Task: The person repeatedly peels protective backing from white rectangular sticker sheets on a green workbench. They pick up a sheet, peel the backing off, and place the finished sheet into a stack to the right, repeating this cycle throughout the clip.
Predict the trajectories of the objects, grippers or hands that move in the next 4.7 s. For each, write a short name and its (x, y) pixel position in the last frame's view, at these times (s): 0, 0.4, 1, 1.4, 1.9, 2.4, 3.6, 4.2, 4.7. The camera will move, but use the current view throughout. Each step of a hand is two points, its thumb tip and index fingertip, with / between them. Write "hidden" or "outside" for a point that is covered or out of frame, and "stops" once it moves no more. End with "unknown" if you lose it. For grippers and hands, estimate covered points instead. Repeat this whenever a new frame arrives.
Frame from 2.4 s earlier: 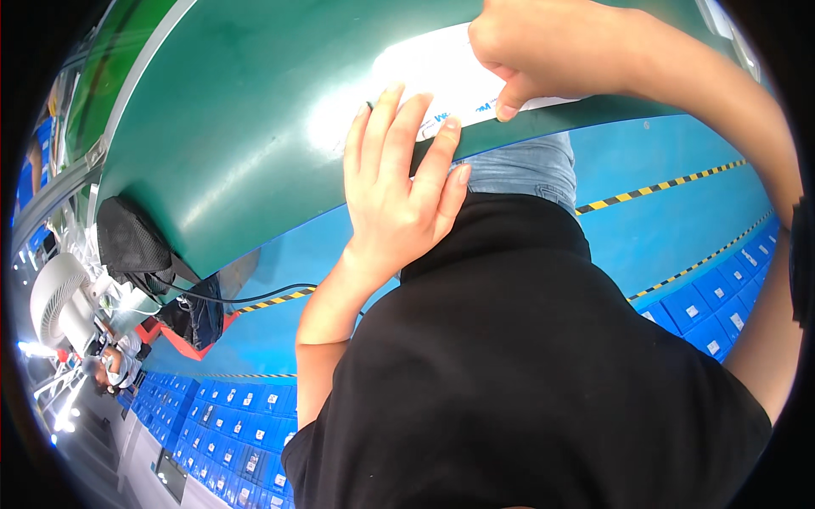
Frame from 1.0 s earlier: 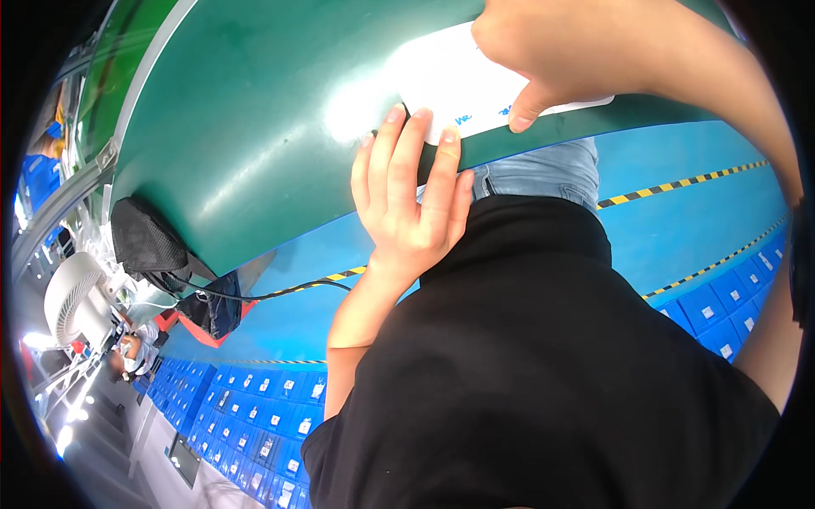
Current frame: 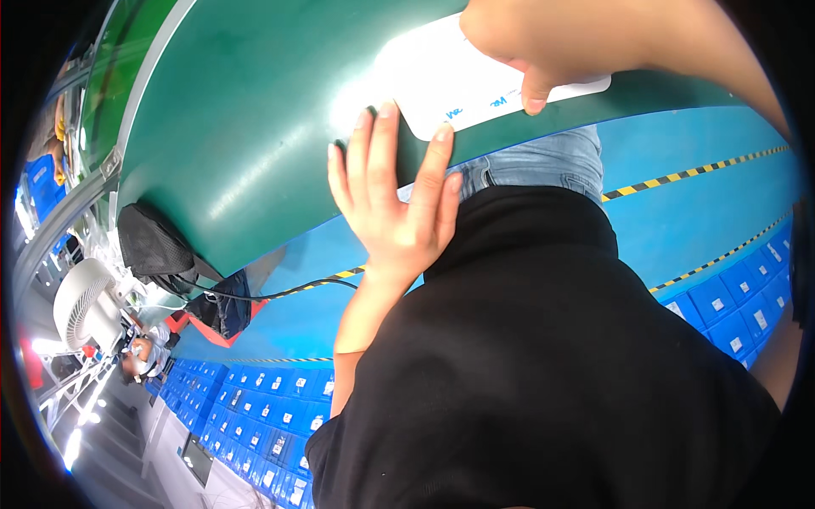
bunch of white 3M sticker sheets: (490, 74) (486, 67) (493, 69) (462, 92) (433, 48) (464, 54) hidden hidden hidden
left hand: (457, 169)/(450, 127) (453, 159)/(450, 122) (459, 178)/(425, 128) (389, 133)/(390, 84) (374, 116)/(391, 77) (355, 110)/(346, 77) (372, 121)/(375, 109) (379, 119)/(379, 104) (347, 25)/(361, 5)
right hand: (543, 94)/(539, 55) (543, 98)/(549, 58) (493, 12)/outside (480, 8)/outside outside (567, 16)/outside unknown

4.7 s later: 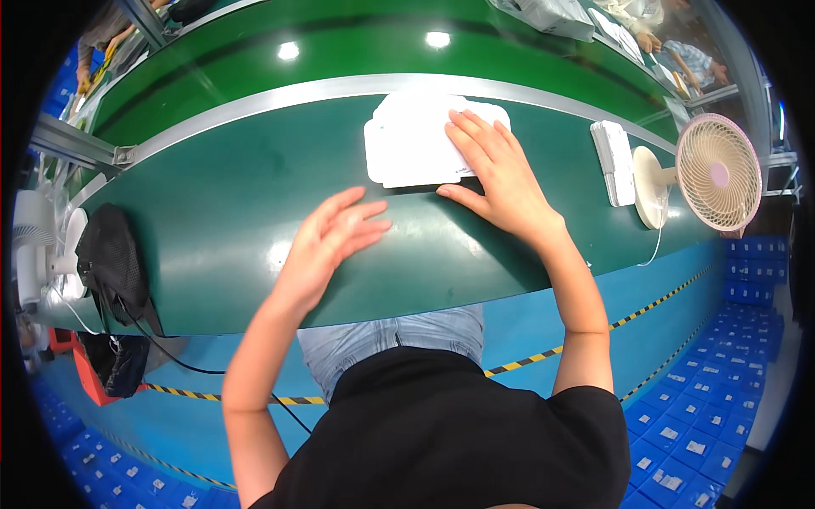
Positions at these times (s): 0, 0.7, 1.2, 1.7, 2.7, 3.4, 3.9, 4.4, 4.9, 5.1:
bunch of white 3M sticker sheets: (436, 150) (431, 161) (430, 167) (431, 181) (422, 228) (428, 244) (432, 256) (429, 263) stops
left hand: (355, 208)/(361, 190) (377, 173)/(390, 162) (379, 177)/(388, 166) (373, 183)/(383, 183) (376, 244)/(375, 194) (389, 252)/(404, 238) (381, 249)/(390, 241) (387, 248)/(391, 242) (398, 234)/(396, 228) (397, 241)/(396, 236)
right hand: (443, 189)/(450, 126) (443, 209)/(448, 135) (449, 189)/(461, 124) (456, 185)/(467, 123) (486, 223)/(475, 202) (469, 239)/(463, 210) (470, 242)/(466, 217) (447, 234)/(450, 225) (441, 234)/(450, 232) (443, 241)/(446, 238)

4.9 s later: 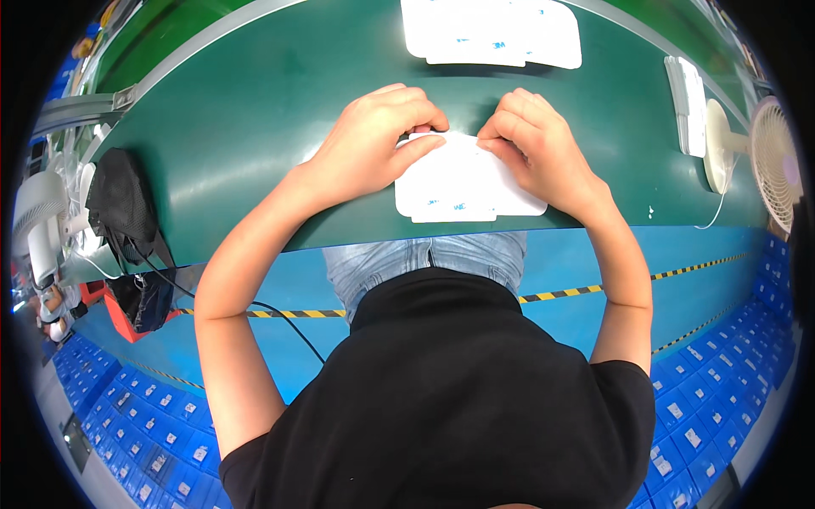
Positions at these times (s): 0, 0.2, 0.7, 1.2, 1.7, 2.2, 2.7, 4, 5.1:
bunch of white 3M sticker sheets: (469, 177) (468, 183) (467, 187) (469, 184) (467, 188) (466, 189) (470, 204) (468, 206) (476, 172)
left hand: (436, 140)/(433, 132) (433, 148)/(433, 141) (427, 178)/(433, 148) (474, 229)/(433, 148) (475, 240)/(447, 164) (470, 228)/(445, 162) (465, 209)/(450, 177) (466, 236)/(435, 182) (428, 208)/(436, 207)
right hand: (489, 143)/(499, 142) (490, 152)/(494, 148) (493, 166)/(489, 153) (459, 202)/(466, 152) (454, 213)/(467, 161) (467, 231)/(466, 164) (481, 224)/(471, 180) (486, 225)/(484, 187) (497, 223)/(491, 208)

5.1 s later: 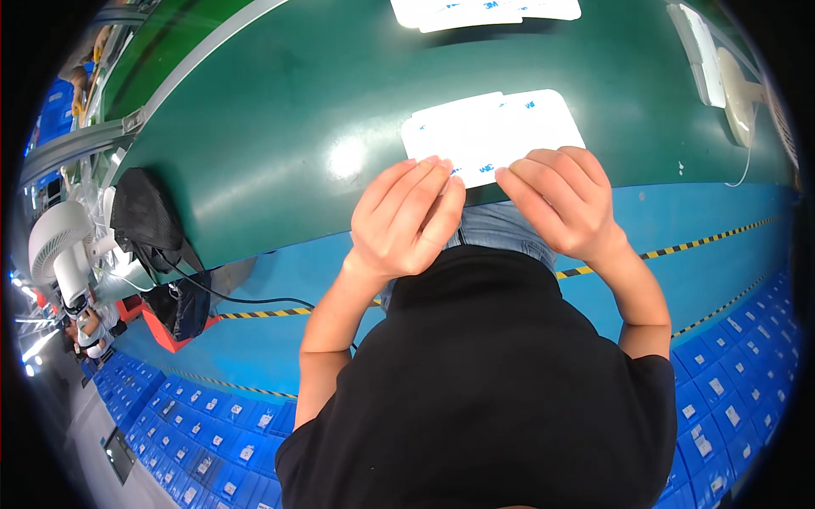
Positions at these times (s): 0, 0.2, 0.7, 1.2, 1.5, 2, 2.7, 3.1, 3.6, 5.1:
bunch of white 3M sticker sheets: (492, 139) (486, 134) (487, 126) (487, 114) (486, 110) (477, 111) (484, 109) stops
left hand: (447, 181)/(456, 179) (443, 181)/(452, 177) (447, 182)/(456, 171) (436, 168)/(448, 155) (442, 150)/(442, 145) (439, 142)/(439, 137) (465, 193)/(460, 149) (459, 193)/(459, 153) (436, 190)/(436, 153) (459, 204)/(441, 153)
right hand: (522, 190)/(512, 173) (514, 185)/(507, 171) (513, 179)/(506, 165) (515, 163)/(507, 152) (508, 148)/(508, 142) (495, 147)/(509, 125) (495, 154)/(512, 126) (510, 148)/(521, 109) (518, 148)/(529, 112) (523, 147)/(530, 126)

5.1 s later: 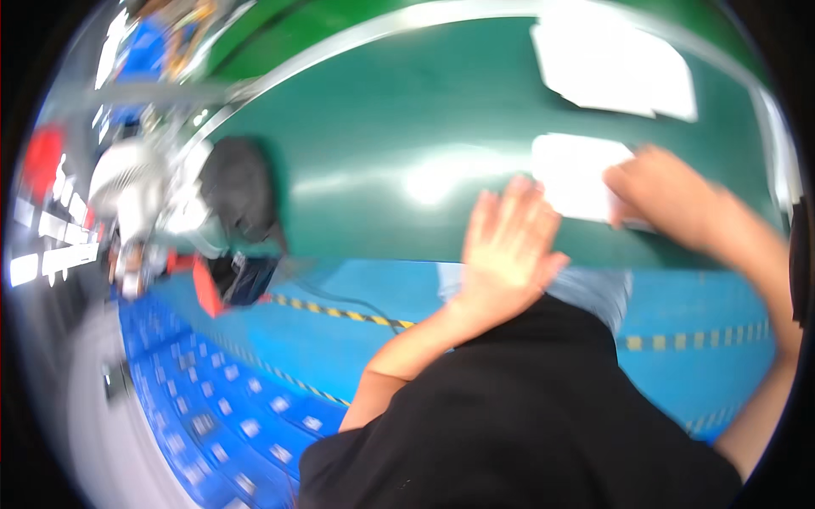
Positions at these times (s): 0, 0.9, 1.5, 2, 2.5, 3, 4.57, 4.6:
bunch of white 3M sticker sheets: (593, 181) (604, 179) (606, 182) (603, 200) (604, 198) (605, 204) (616, 255) (618, 255)
left hand: (556, 257)/(553, 208) (543, 234)/(534, 170) (553, 188)/(540, 134) (548, 195)/(542, 151) (539, 195)/(544, 150) (548, 207)/(567, 187) (558, 221)/(571, 195) (556, 220)/(570, 194)
right hand: (619, 218)/(629, 200) (647, 203)/(662, 153) (640, 210)/(659, 162) (634, 218)/(649, 160) (650, 200)/(658, 182) (646, 194)/(649, 167) (652, 225)/(645, 221) (653, 231)/(646, 226)

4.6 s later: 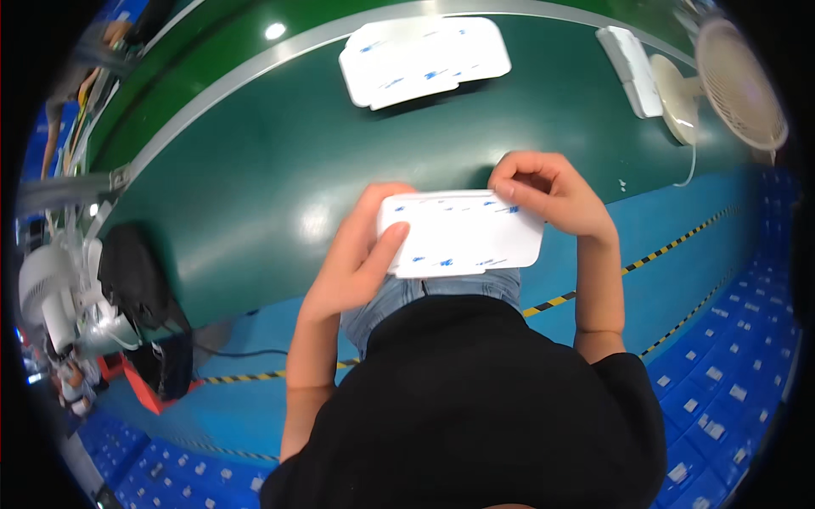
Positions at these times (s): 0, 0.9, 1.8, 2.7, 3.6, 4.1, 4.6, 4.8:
bunch of white 3M sticker sheets: (460, 233) (636, 67) stops
bunch of white 3M sticker sheets: (425, 64) (425, 64) (425, 64) (425, 64) (422, 106) (418, 106) (409, 126) (414, 123)
left hand: (397, 223)/(405, 194) (365, 233)/(368, 211) (368, 230)/(371, 213) (350, 165)/(360, 147) (376, 124)/(385, 112) (375, 131)/(378, 113) (367, 152)/(365, 110) (375, 145)/(383, 112)
right hand: (500, 196)/(493, 194) (654, 92)/(659, 86) (645, 88)/(632, 71) (428, 120)/(414, 56) (440, 119)/(434, 46) (451, 99)/(449, 34) (476, 120)/(456, 98) (471, 116)/(449, 93)

